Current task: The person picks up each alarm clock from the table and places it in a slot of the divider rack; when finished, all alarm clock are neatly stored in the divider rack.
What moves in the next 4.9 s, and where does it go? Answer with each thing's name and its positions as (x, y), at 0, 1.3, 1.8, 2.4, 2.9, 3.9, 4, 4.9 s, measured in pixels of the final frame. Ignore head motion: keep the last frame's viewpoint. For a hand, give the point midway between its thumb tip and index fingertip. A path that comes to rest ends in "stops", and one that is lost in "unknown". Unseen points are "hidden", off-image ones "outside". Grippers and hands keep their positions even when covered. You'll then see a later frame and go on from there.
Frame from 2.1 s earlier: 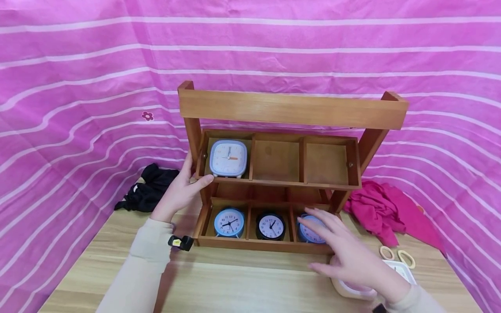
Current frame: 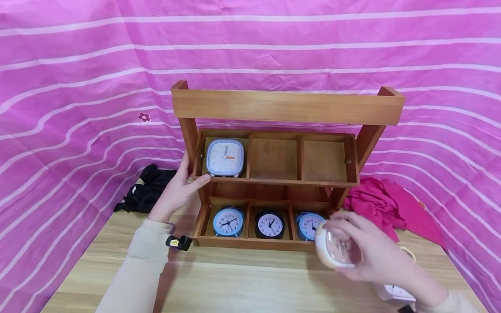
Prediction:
pink rounded alarm clock: (337, 245) (271, 160) stops
white square alarm clock: (394, 286) (394, 286) (394, 286) (394, 286) (394, 286) (391, 275) (392, 276) (386, 255)
right hand: (329, 252) (259, 163) (259, 163) (262, 162) (291, 180) (371, 275) (372, 277) (370, 254)

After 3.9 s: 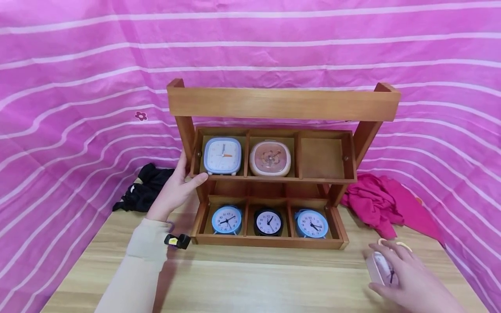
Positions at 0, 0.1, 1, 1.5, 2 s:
white square alarm clock: (387, 270) (387, 271) (382, 250) (348, 182) (327, 159)
right hand: (368, 270) (369, 272) (367, 249) (334, 183) (311, 159)

